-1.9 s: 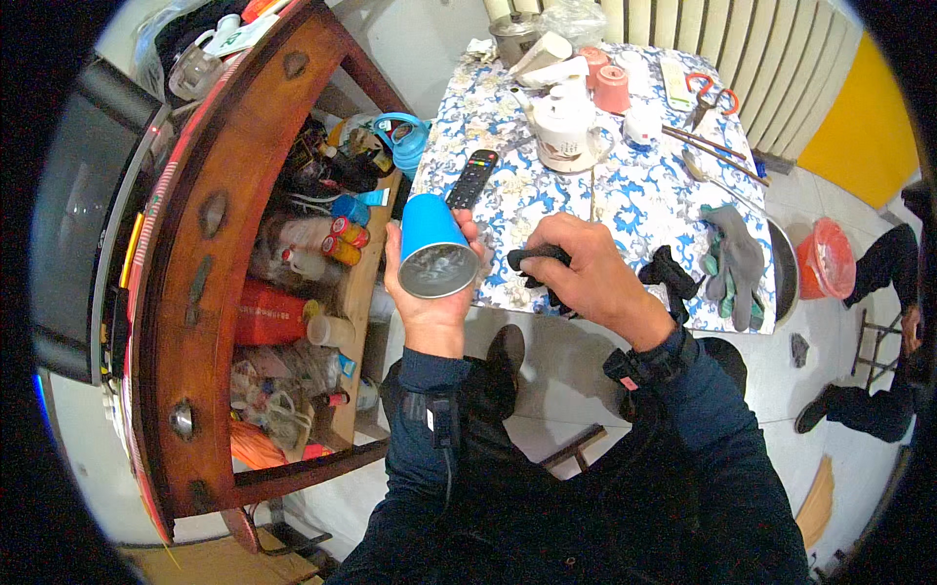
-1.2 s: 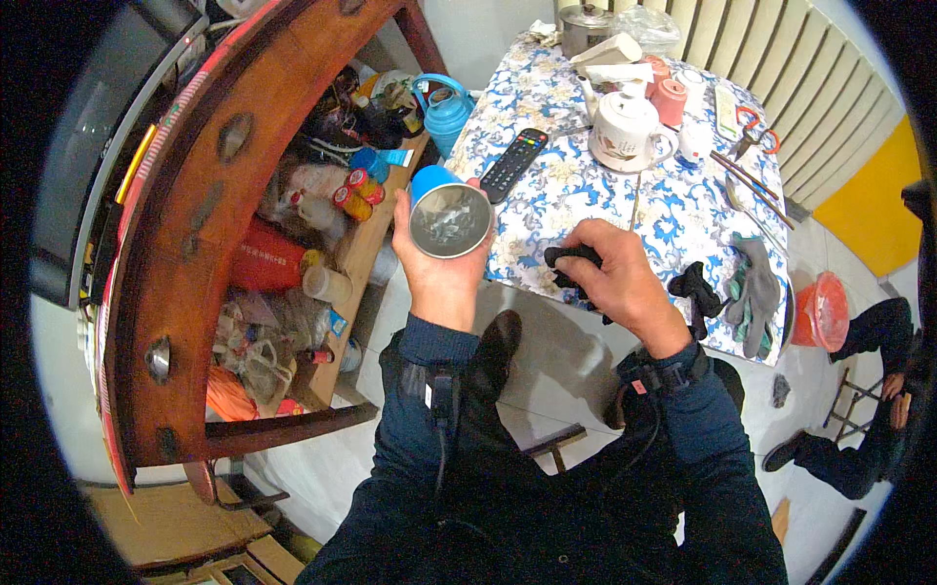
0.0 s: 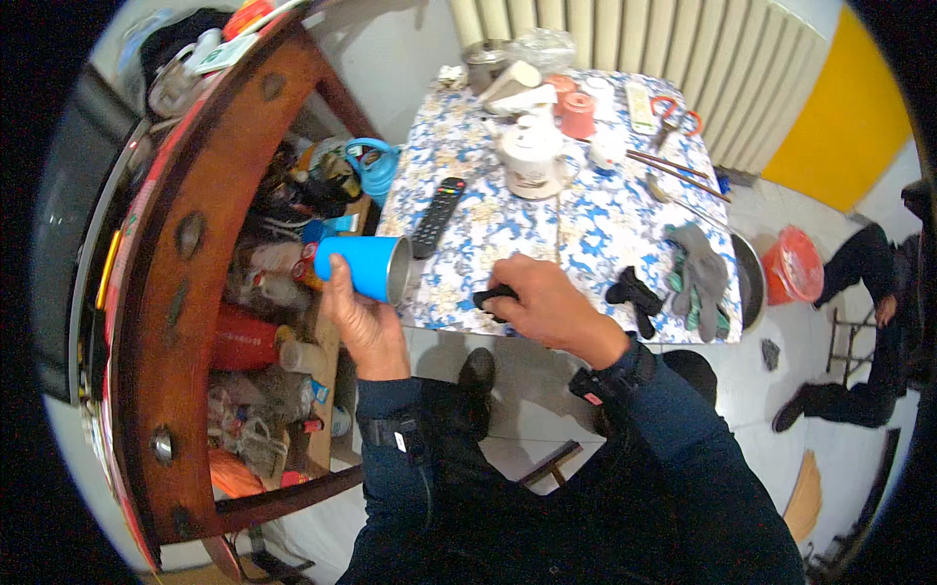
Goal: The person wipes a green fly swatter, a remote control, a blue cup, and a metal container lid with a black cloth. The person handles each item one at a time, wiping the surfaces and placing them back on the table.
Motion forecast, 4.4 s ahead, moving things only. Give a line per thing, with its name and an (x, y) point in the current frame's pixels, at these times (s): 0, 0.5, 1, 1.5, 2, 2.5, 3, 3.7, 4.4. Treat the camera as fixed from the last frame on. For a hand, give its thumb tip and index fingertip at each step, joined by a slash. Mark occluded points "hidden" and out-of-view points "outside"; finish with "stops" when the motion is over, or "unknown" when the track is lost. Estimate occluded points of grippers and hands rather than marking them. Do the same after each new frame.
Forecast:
blue cup with steel interior: (363, 268) (465, 245) (506, 235) stops
black glove-shaped cloth: (495, 300) (521, 338) (551, 318) (551, 292) (490, 299) (382, 260) (437, 169) (445, 111) (460, 117)
left hand: (330, 256)/(343, 246) (467, 236)/(424, 213) (528, 244)/(478, 201) (509, 298)/(478, 247) (499, 309)/(484, 268) (380, 253)/(367, 235) (434, 175)/(428, 165) (442, 104)/(433, 101) (460, 116)/(459, 109)
right hand: (491, 306)/(497, 290) (515, 342)/(514, 326) (528, 327)/(529, 312) (534, 287)/(535, 278) (502, 300)/(475, 270) (470, 367)/(473, 332) (499, 437)/(490, 414) (522, 432)/(517, 420) (508, 436)/(503, 422)

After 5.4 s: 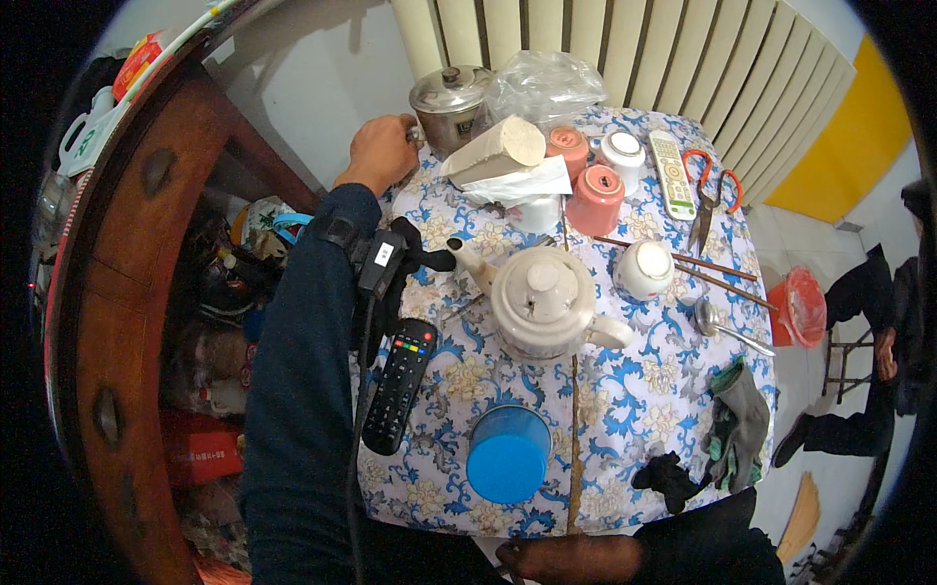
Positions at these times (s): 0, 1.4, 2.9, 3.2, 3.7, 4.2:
crumpled white tissue: (414, 135) outside (813, 325) (813, 325) hidden hidden
left hand: (411, 148)/(416, 133) outside/(464, 563) (563, 546)/(562, 532) (604, 565)/(602, 551) unknown
right hand: (520, 582)/(515, 567) outside/(489, 583) (793, 378)/(790, 383) (821, 393)/(821, 386) (677, 515)/(682, 499) (503, 581)/(489, 566)

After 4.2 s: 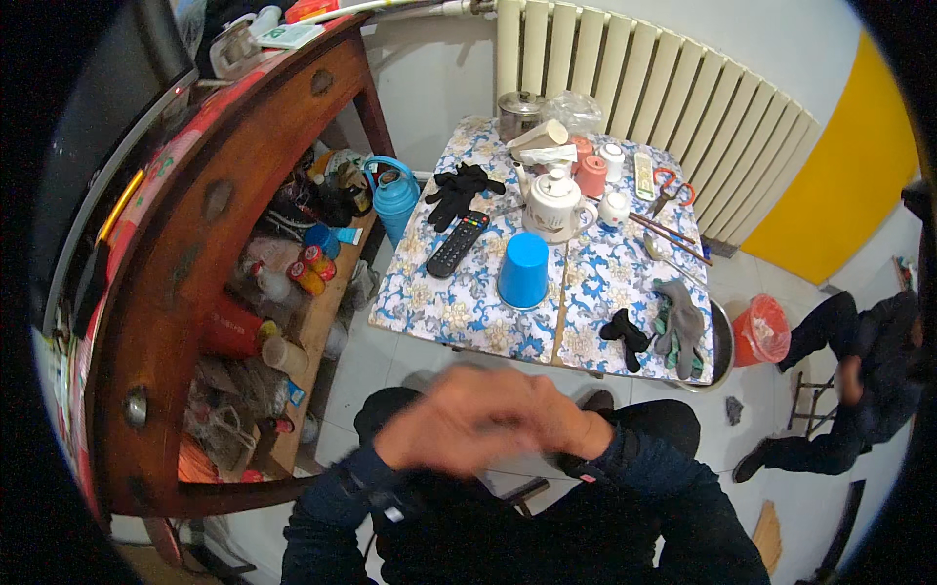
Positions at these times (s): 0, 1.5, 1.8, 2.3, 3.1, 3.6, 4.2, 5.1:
black glove-shaped cloth: (461, 190) (475, 123) (485, 142) (455, 187) (461, 207) (451, 231) (444, 239) (455, 362)
black remote control: (457, 244) (457, 244) (457, 244) (457, 244) (457, 245) (464, 263) (479, 270) (474, 276)
left hand: (524, 442)/(534, 420) (473, 132)/(476, 121) (476, 157)/(482, 146) (443, 202)/(451, 188) (446, 224)/(454, 208) (440, 254)/(447, 234) (442, 255)/(441, 240) (444, 363)/(438, 346)
right hand: (493, 415)/(485, 394) (499, 464)/(506, 449) (496, 459)/(500, 438) (500, 469)/(491, 445) (510, 471)/(500, 452) (508, 468)/(497, 451) (513, 465)/(501, 451) (499, 431)/(499, 409)

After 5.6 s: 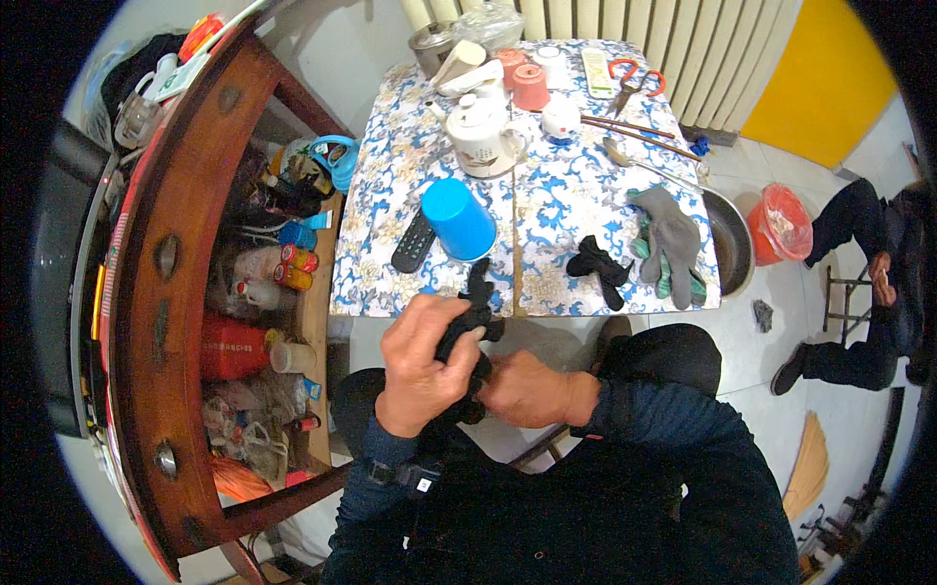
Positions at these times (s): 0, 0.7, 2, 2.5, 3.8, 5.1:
black glove-shaped cloth: (473, 319) (550, 217) (544, 240) stops
steel mug with lid: (433, 47) (433, 47) (433, 44) (442, 41) (387, 93) (380, 103)
left hand: (468, 329)/(461, 306) (557, 253)/(559, 220) (437, 52)/(401, 45) (457, 42)/(421, 38) (393, 92)/(368, 70) (376, 131)/(371, 124)
right hand: (490, 402)/(482, 386) (483, 416)/(477, 401) (517, 426)/(500, 408) (504, 431)/(496, 399) (506, 408)/(490, 391) (510, 427)/(498, 412)

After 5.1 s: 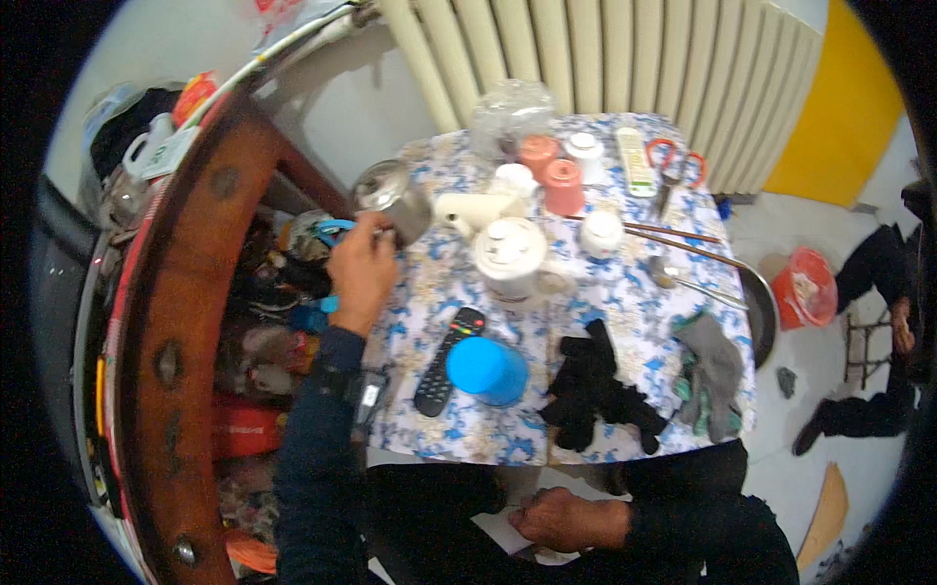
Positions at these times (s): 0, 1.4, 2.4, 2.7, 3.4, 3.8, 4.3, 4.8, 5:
steel mug with lid: (391, 203) (311, 317) (476, 500) (482, 498) (483, 494) (488, 495) (484, 492) (485, 495) (488, 502)
left hand: (388, 233)/(382, 224) (251, 344)/(267, 374) (434, 521)/(431, 536) (438, 518)/(436, 533) (445, 516)/(439, 533) (452, 517)/(445, 534) (454, 513)/(450, 531) (455, 517)/(449, 534) (456, 523)/(449, 538)
right hand: (535, 536)/(522, 521) (537, 516)/(533, 511) (543, 502)/(542, 497) (545, 501)/(542, 496) (540, 504)/(544, 500) (548, 506)/(551, 502) (553, 508)/(554, 503) (565, 514)/(561, 504) (622, 510)/(623, 500)

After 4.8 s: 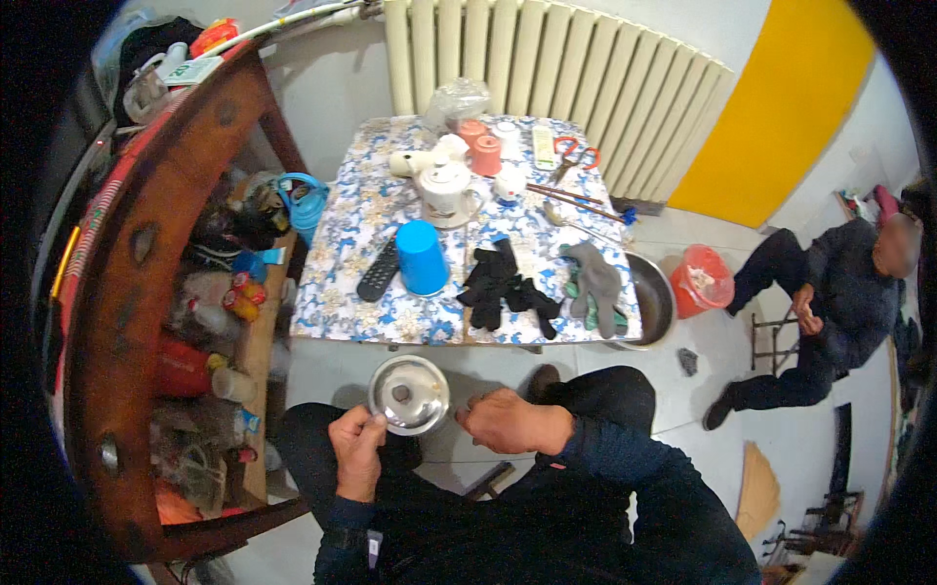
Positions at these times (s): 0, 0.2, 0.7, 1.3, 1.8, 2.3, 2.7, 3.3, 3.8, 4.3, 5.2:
black glove-shaped cloth: (489, 284) (489, 284) (489, 284) (487, 286) (514, 263) (519, 230) (517, 271) (401, 399) (421, 377) (447, 392) (458, 399)
steel mug with lid: (408, 395) (412, 398) (421, 401) (426, 402) (429, 401) (432, 402) (434, 402) (440, 418) (443, 411) (435, 407) (446, 411)
left hand: (381, 416)/(375, 439) (383, 419)/(376, 441) (393, 422)/(385, 441) (400, 421)/(388, 439) (405, 421)/(389, 440) (407, 424)/(386, 440) (411, 423)/(392, 440) (423, 427)/(410, 428) (421, 428)/(399, 442) (415, 426)/(391, 445) (428, 432)/(406, 446)
right hand: (481, 434)/(477, 424) (533, 403)/(532, 390) (586, 282)/(594, 259) (504, 294)/(499, 260) (532, 266)/(539, 251) (540, 230)/(542, 224) (537, 273)/(539, 260) (425, 400)/(407, 385) (441, 373)/(426, 360) (473, 395)/(459, 377) (483, 402)/(469, 386)

